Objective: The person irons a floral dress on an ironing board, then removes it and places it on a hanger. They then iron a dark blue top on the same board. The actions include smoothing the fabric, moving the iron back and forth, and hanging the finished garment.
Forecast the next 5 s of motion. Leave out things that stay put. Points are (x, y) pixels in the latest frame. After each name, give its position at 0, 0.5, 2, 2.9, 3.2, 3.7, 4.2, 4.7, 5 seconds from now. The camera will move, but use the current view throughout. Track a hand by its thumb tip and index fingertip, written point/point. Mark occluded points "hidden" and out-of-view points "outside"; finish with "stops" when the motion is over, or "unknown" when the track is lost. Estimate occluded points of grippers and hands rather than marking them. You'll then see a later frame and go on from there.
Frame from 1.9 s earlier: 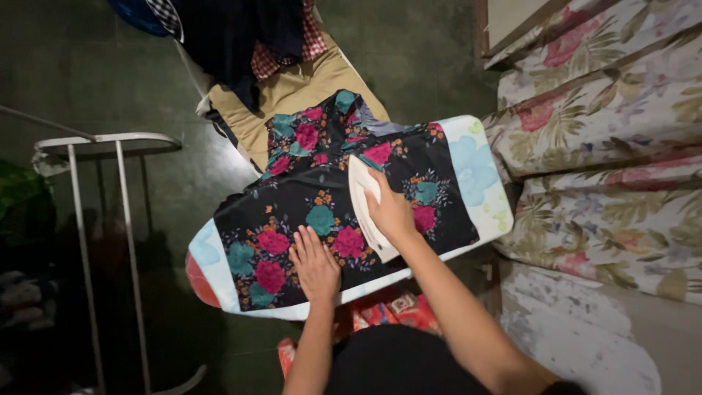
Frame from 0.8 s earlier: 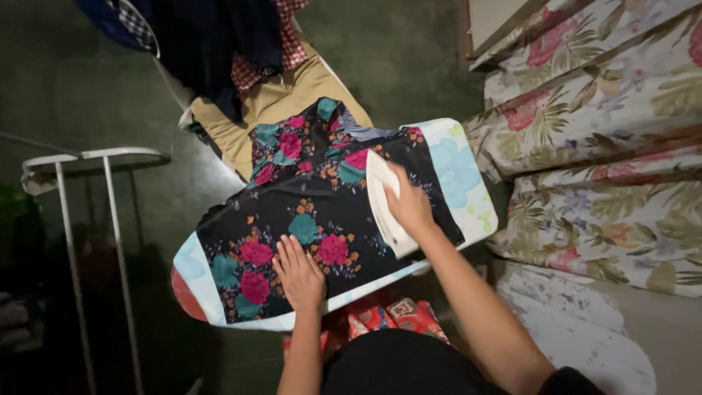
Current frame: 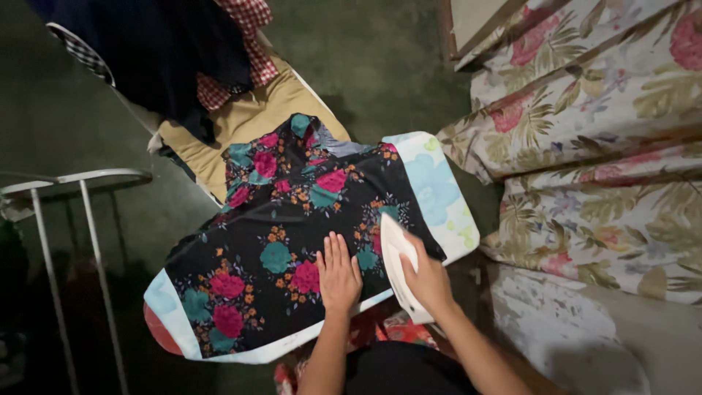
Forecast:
white clothes iron: (405, 267) (417, 254) (468, 247) (438, 194) (420, 185) stops
black floral dress: (298, 244) (298, 244) (292, 229) (263, 267) (257, 267) (239, 268) (244, 280) (233, 287) (233, 280)
left hand: (353, 255)/(337, 234) (354, 256)/(338, 234) (395, 260)/(392, 242) (252, 368)/(262, 362) (239, 344)/(232, 342) (292, 203)/(258, 191) (224, 320)/(225, 315) (145, 300)/(155, 313) (163, 302)/(164, 303)
right hand: (401, 253)/(407, 228) (409, 240)/(415, 215) (456, 234)/(463, 229) (434, 206)/(442, 194) (383, 237)/(387, 228) (276, 274)/(272, 257) outside/(263, 393) (140, 283)/(137, 259) (113, 293)/(118, 258)

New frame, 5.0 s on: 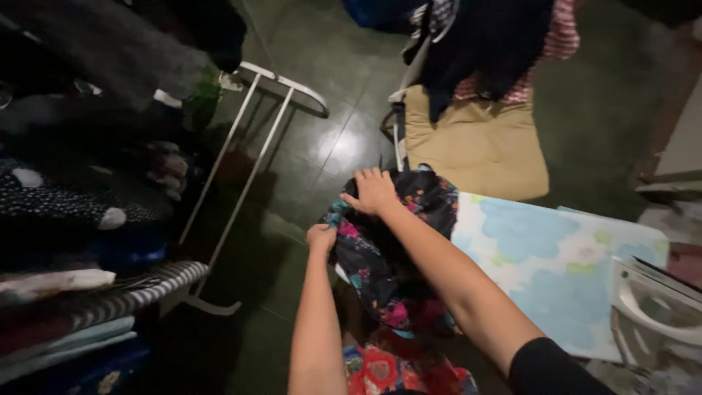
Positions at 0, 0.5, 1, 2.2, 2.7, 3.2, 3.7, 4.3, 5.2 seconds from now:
black floral dress: (386, 247) (388, 238) (339, 205) (145, 84) (136, 141) (188, 137) (244, 149) (294, 183) (374, 132)
black plastic hanger: hidden hidden hidden hidden outside (289, 74) (349, 108) (388, 37) (350, 59)
left hand: (334, 225)/(329, 225) (305, 203)/(320, 206) (190, 137)/(180, 128) (32, 14)/outside (31, 39)/(27, 21) (91, 59)/(103, 67) (324, 80)/(311, 59) (321, 63)/(273, 62) (292, 99)/(272, 91)
right hand: (342, 197)/(357, 174) (351, 157)/(351, 160) (324, 130)/(316, 116) unknown

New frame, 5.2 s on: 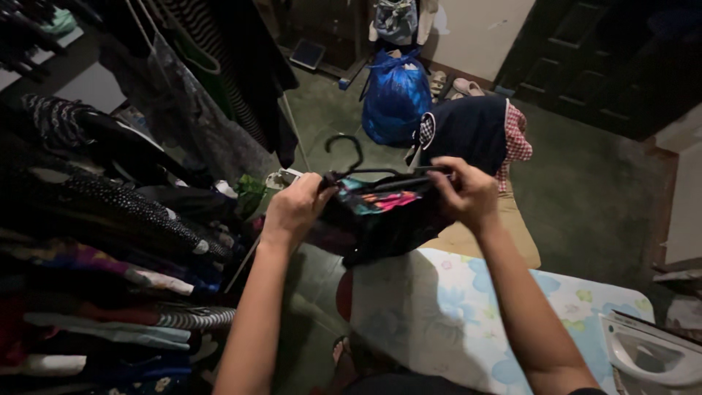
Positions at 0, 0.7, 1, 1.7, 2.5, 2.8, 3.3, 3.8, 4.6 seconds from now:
black floral dress: (378, 214) (398, 218) (373, 217) (329, 156) outside outside outside hidden hidden
black plastic hanger: (362, 173) (378, 187) (370, 161) (351, 61) outside outside outside hidden hidden
dark blue top: (466, 132) (466, 132) (466, 132) (466, 132) (466, 132) (466, 132) (466, 132) (466, 132) (445, 131)
left hand: (332, 191)/(322, 188) (336, 171)/(332, 180) (344, 146)/(339, 156) (256, 44)/(253, 59) (193, 14)/outside outside outside (419, 105)/(421, 99) (415, 153)/(406, 154)
right hand: (439, 176)/(449, 164) (471, 194)/(477, 191) (411, 215)/(419, 197) (415, 125)/(416, 127) outside outside outside (513, 69)/(517, 71) (476, 155)/(483, 155)

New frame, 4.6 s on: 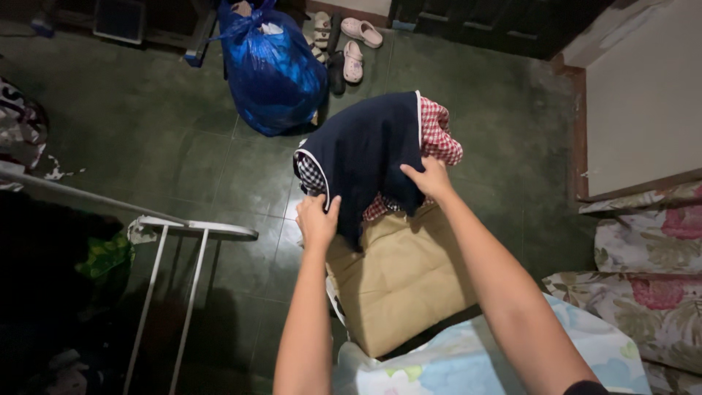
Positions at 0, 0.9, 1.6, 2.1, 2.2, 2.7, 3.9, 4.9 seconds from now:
dark blue top: (364, 154) outside outside outside outside outside outside outside
left hand: (336, 199)/(326, 200) outside/(192, 390) outside outside outside outside outside outside/(390, 391)
right hand: (406, 168)/(413, 162) (490, 275)/(474, 238) outside outside outside outside outside (532, 338)/(537, 335)

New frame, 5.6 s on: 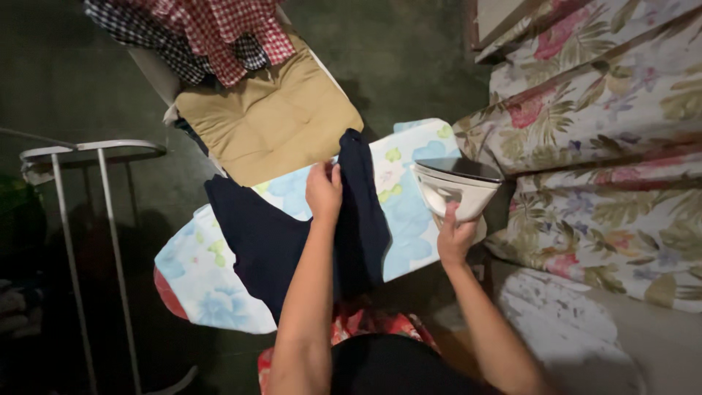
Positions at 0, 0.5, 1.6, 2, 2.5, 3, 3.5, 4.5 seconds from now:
white clothes iron: (456, 191) (368, 235) (311, 257) (329, 234) (317, 269) (274, 292) (227, 289) (191, 258)
left hand: (337, 165)/(331, 162) (285, 252)/(276, 235) (284, 252)/(270, 231) (283, 252)/(270, 231) (286, 251)/(273, 229) (236, 244)/(220, 236) (232, 239)/(229, 242) (231, 246)/(235, 244)
right hand: (450, 204)/(463, 198) (379, 226)/(388, 202) (330, 223)/(343, 204) (346, 198)/(360, 182) (337, 246)/(347, 225) (305, 271)/(308, 249) (262, 256)/(266, 234) (229, 221)/(235, 198)

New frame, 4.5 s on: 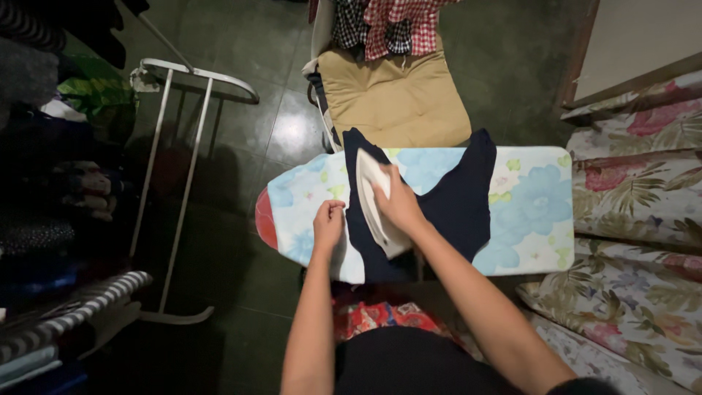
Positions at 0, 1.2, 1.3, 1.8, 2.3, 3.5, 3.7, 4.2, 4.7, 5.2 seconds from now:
white clothes iron: (381, 203) (393, 256) (392, 255) (380, 224) (392, 196) (396, 207) (391, 187) (405, 254) (433, 241) (466, 253)
left hand: (339, 209)/(342, 208) (321, 248)/(321, 242) (321, 248)/(321, 242) (334, 242)/(330, 236) (360, 232)/(350, 229) (360, 234)/(349, 231) (359, 234)/(348, 231) (341, 224)/(339, 223) (391, 237)/(392, 229) (419, 229)/(418, 207)
right hand: (376, 184)/(384, 166) (384, 252)/(383, 231) (387, 254)/(385, 233) (378, 214)/(383, 195) (390, 183)/(400, 166) (392, 192)/(399, 171) (382, 172)/(392, 152) (396, 253)/(394, 232) (437, 232)/(444, 216) (469, 249)/(482, 230)

